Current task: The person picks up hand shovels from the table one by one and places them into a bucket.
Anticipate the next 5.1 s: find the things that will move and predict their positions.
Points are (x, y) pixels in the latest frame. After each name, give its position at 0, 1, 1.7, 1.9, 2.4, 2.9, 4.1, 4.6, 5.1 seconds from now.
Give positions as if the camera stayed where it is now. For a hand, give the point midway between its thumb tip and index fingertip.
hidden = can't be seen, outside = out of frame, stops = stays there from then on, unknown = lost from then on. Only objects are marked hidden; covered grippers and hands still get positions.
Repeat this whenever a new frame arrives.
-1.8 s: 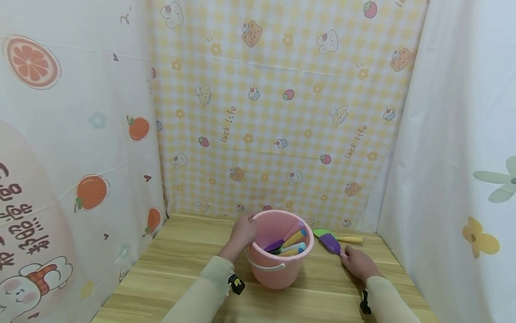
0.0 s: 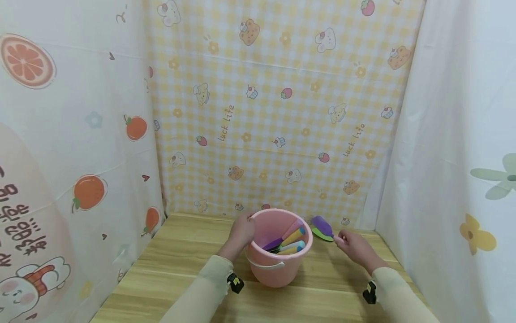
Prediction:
purple shovel with pink handle: (329, 232) (321, 220) (306, 221) (302, 224) (294, 225) (288, 228) (278, 233) (276, 236) (275, 237)
right hand: (335, 243) (328, 231) (314, 232) (310, 233) (303, 233) (296, 233) (285, 233) (282, 236) (280, 235)

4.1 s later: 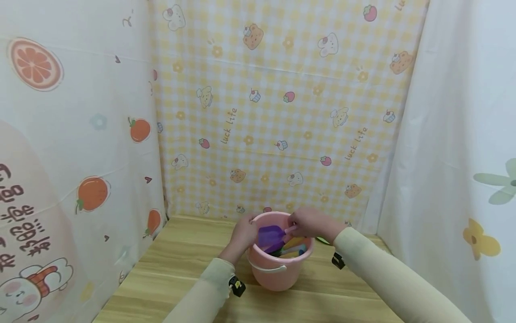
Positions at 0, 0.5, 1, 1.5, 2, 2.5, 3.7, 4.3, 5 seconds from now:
right hand: (287, 236) (284, 239) (282, 238) (280, 239) (281, 239) (280, 237) (301, 214) (336, 227) (341, 239)

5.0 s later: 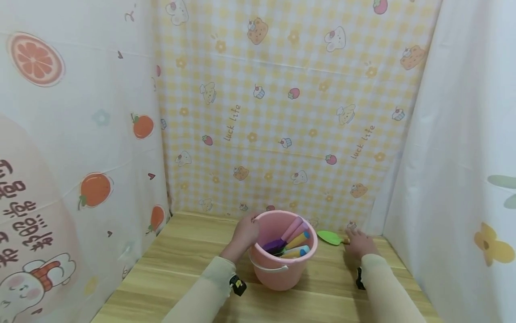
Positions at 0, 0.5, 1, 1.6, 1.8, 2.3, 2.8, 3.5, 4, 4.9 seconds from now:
green shovel with yellow handle: (339, 240) (339, 240) (339, 241) (339, 243) (338, 243) (334, 243) (331, 240) (329, 230) (327, 223) (320, 218)
right hand: (345, 239) (346, 244) (348, 249) (344, 254) (342, 254) (337, 253) (334, 249) (335, 239) (331, 234) (326, 228)

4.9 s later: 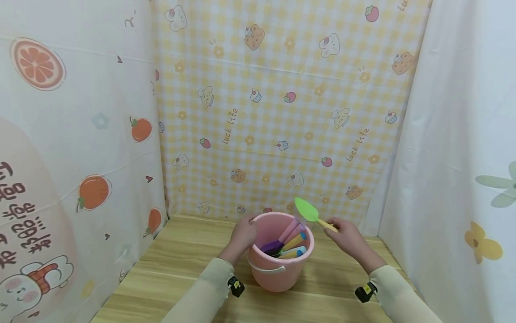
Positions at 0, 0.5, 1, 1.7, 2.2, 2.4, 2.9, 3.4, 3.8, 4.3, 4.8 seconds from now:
green shovel with yellow handle: (316, 219) (308, 220) (302, 224) (294, 228) (292, 230) (291, 231) (290, 233) (284, 237) (279, 243) (277, 245) (277, 247)
right hand: (322, 229) (316, 230) (309, 233) (303, 239) (301, 240) (301, 240) (299, 240) (292, 242) (284, 245) (281, 248) (279, 251)

